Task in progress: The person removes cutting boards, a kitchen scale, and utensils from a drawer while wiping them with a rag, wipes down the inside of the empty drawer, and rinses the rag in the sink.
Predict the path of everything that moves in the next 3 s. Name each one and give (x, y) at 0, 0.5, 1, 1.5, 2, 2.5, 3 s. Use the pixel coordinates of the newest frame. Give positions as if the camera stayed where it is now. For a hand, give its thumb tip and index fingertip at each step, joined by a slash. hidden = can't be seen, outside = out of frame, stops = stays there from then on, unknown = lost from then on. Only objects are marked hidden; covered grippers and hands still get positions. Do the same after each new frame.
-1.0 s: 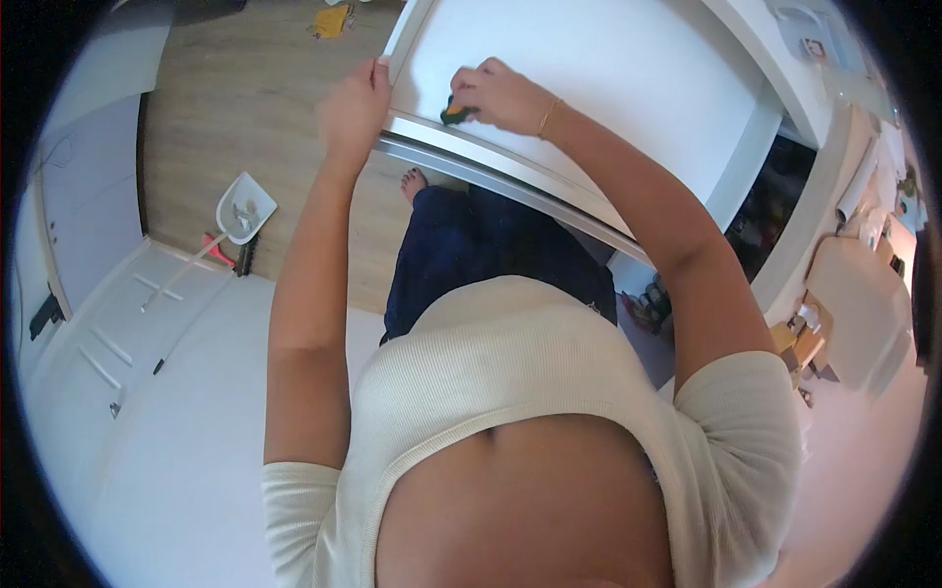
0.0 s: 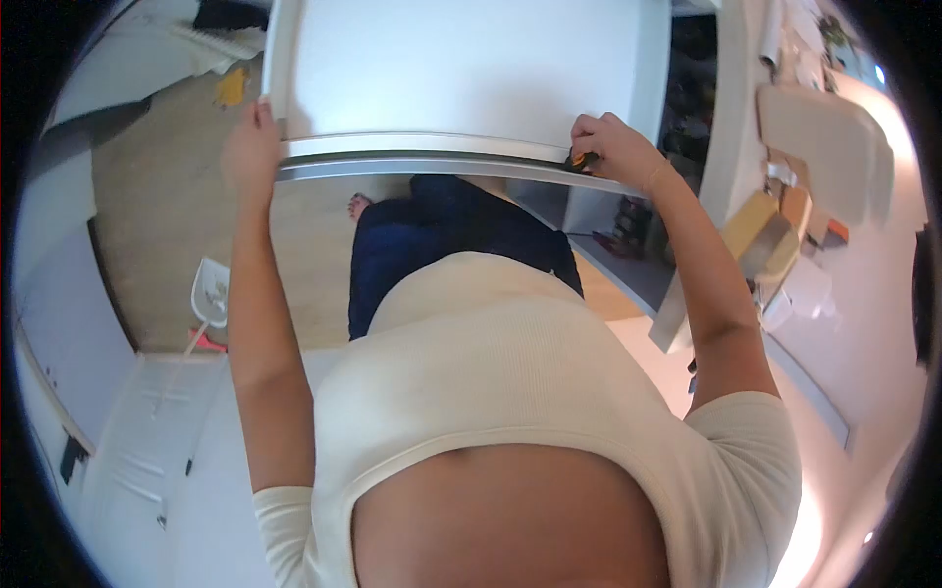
green and orange patterned rag: (583, 160) (650, 136) (452, 129) (373, 42) (376, 110) (401, 35) hidden
left hand: (268, 100)/(264, 111) (263, 103)/(259, 111) (224, 103)/(264, 114) (255, 137)/(267, 127) (260, 140)/(270, 128) (223, 320)/(235, 316) (77, 305)/(83, 294)
right hand: (594, 171)/(582, 161) (644, 136)/(646, 119) (443, 130)/(457, 125) (359, 36)/(371, 20) (388, 115)/(384, 124) (395, 26)/(389, 13) unknown

